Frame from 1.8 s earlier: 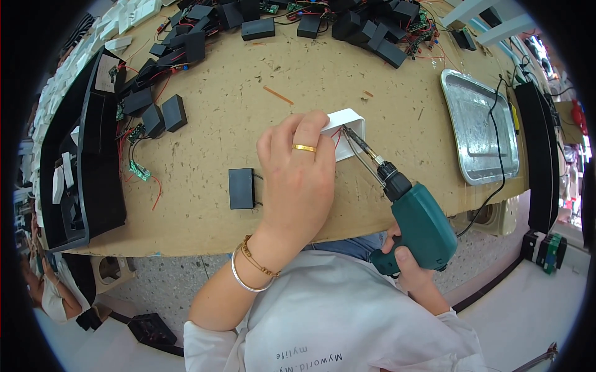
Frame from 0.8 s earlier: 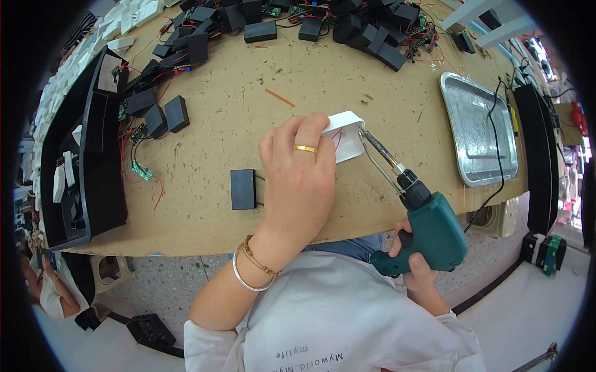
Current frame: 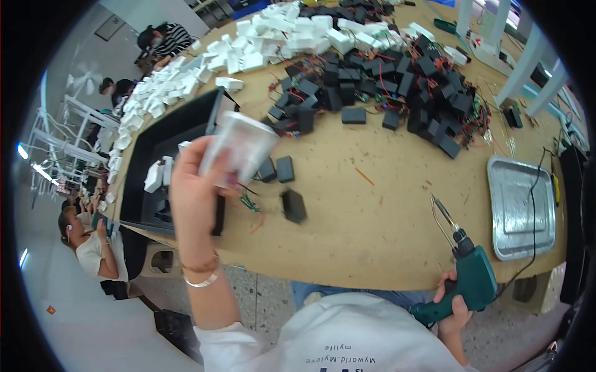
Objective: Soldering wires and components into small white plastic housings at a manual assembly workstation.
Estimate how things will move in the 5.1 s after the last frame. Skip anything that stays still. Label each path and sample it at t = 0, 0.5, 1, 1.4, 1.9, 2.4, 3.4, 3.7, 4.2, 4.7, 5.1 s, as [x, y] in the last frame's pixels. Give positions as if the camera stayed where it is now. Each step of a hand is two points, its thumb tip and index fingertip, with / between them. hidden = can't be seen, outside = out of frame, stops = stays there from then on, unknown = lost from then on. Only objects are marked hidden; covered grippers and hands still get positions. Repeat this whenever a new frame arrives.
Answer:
green soldering gun: [474, 277] [482, 242] [497, 228] [493, 232] [502, 229] [505, 231] [504, 228] [504, 227] [504, 230] [486, 259] [468, 277]
white plastic housing: hidden hidden hidden [263, 50] [363, 203] [373, 187] [373, 187] [373, 187] [373, 187] [377, 186] [379, 185]
black module with wired circuit board: [266, 170] [266, 170] [266, 170] [266, 170] [266, 170] hidden hidden [266, 233] hidden hidden hidden
left hand: [227, 153]/[221, 141] [154, 138]/[143, 142] [240, 84]/[215, 76] [259, 49]/[251, 53] [356, 191]/[366, 182] [315, 176]/[310, 156] [267, 182]/[273, 160] [285, 184]/[279, 181] [365, 212]/[364, 207] [369, 199]/[364, 197] [372, 203]/[369, 199]
right hand: [457, 298]/[453, 272] [480, 271]/[460, 253] [503, 263]/[478, 232] [496, 258]/[477, 235] [500, 253]/[485, 224] [501, 254]/[486, 224] unknown

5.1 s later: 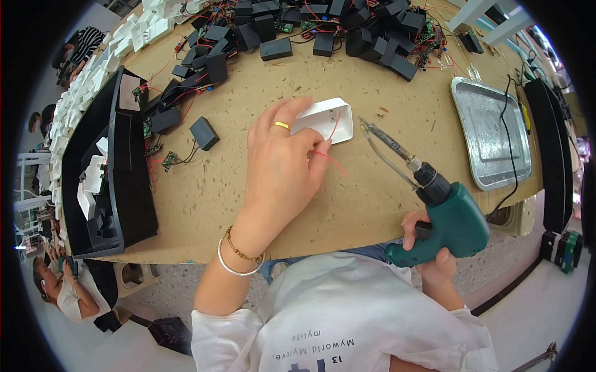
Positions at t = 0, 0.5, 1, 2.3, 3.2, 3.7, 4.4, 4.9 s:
green soldering gun: [458, 219] [461, 218] [459, 222] [436, 207] [442, 232] [440, 233] stops
white plastic housing: [324, 123] [324, 122] [322, 123] [341, 131] [356, 149] stops
black module with wired circuit board: hidden hidden [254, 210] [254, 201] [266, 209] stops
left hand: [319, 147]/[314, 143] [315, 140]/[310, 133] [333, 169]/[328, 168] [325, 153]/[320, 146] [340, 171]/[338, 170] stops
right hand: [449, 253]/[418, 211] [452, 254]/[422, 210] [446, 256]/[420, 212] [416, 236]/[413, 204] [421, 257]/[420, 224] [417, 257]/[420, 224] [411, 255]/[419, 231] [411, 253]/[416, 236]

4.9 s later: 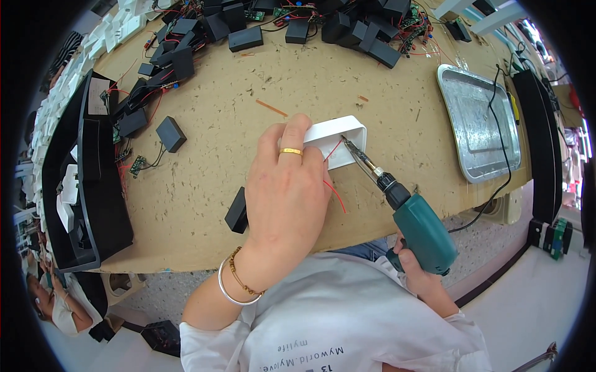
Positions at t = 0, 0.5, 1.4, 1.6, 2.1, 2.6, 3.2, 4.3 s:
green soldering gun: [424, 231] [423, 230] [390, 261] [394, 255] [530, 227] [523, 217] [513, 203] [434, 253]
white plastic housing: [334, 142] [334, 142] [317, 141] [311, 137] [304, 135] [307, 139] [328, 145] [343, 149]
black module with wired circuit board: [237, 211] [237, 211] hidden hidden hidden hidden hidden [251, 213]
left hand: [314, 166]/[311, 165] [313, 166]/[310, 165] [293, 165]/[291, 156] [289, 156]/[282, 151] [291, 149]/[273, 153] [294, 156]/[285, 156] [321, 184]/[319, 174] [334, 167]/[330, 162]
right hand: [396, 251]/[401, 232] [395, 251]/[401, 231] [381, 281]/[398, 237] [389, 281]/[413, 241] [548, 217]/[536, 187] unknown

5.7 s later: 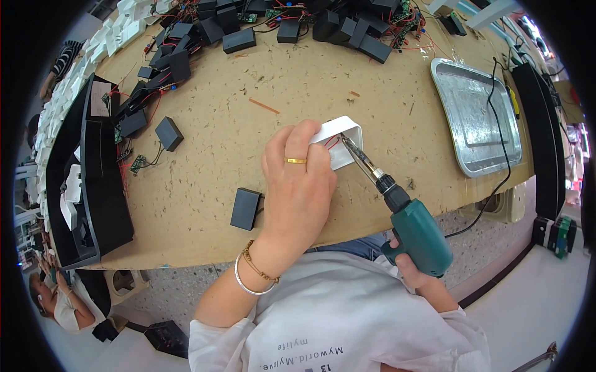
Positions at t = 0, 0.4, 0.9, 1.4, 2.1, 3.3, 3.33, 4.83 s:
green soldering gun: [420, 234] [420, 231] [421, 230] [423, 228] [426, 226] [436, 231] [440, 232] [455, 166]
white plastic housing: [336, 142] [337, 142] [338, 142] [338, 142] hidden [338, 142] [338, 141] [84, 189]
right hand: [394, 256]/[394, 242] [393, 252]/[394, 241] [395, 252]/[394, 235] [395, 249]/[397, 228] [401, 252]/[400, 217] [410, 257]/[407, 217] [413, 260]/[408, 219] [464, 195]/[430, 178]

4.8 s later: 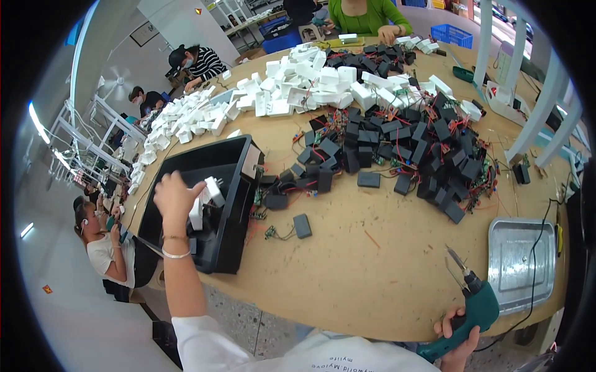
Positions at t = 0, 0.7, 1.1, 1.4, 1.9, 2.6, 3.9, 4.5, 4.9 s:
green soldering gun: [481, 305] [489, 303] [493, 300] [495, 304] [491, 306] [458, 326] [454, 302] [457, 296] [454, 293]
white plastic housing: hidden [291, 88] [399, 248] [374, 235] stops
black module with wired circuit board: [302, 226] [302, 226] [302, 226] [308, 225] [318, 225] [334, 231] hidden hidden [362, 321]
left hand: [202, 181]/[177, 171] [282, 78]/[280, 75] [395, 249]/[400, 238] [335, 232]/[320, 220] [267, 219]/[274, 221] [334, 220]/[332, 213] [381, 336]/[384, 334] [379, 325]/[377, 323] [371, 309]/[373, 305]
right hand: [480, 327]/[461, 311] [485, 331]/[468, 302] [488, 326]/[478, 293] [490, 331]/[480, 297] [483, 332]/[477, 296] [440, 361]/[431, 312] [399, 314]/[425, 285] [397, 320]/[426, 283] [397, 311]/[420, 284]

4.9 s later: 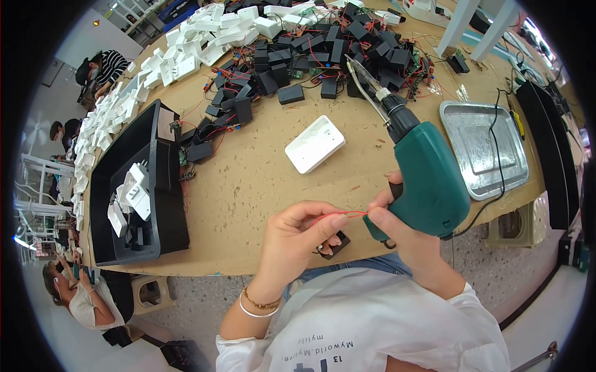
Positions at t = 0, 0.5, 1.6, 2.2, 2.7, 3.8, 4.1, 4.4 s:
green soldering gun: [428, 175] [406, 166] [441, 169] [462, 221] [456, 231] [443, 241] [441, 238] [441, 235]
white plastic housing: [315, 144] [315, 144] [329, 143] [363, 166] [363, 161] [364, 171] stops
black module with wired circuit board: [337, 243] [329, 237] [310, 220] [286, 223] [293, 231] [290, 237] stops
left hand: [340, 221]/[340, 216] [331, 211]/[327, 208] [324, 160]/[318, 159] [342, 190]/[342, 184] [348, 185]/[347, 181] [349, 191]/[348, 188] stops
right hand: [371, 215]/[385, 177] [359, 216]/[371, 169] [394, 205]/[407, 168] [453, 252]/[436, 224] [440, 259]/[433, 229] [421, 268]/[424, 238] [418, 264]/[422, 233] [418, 263]/[422, 232]

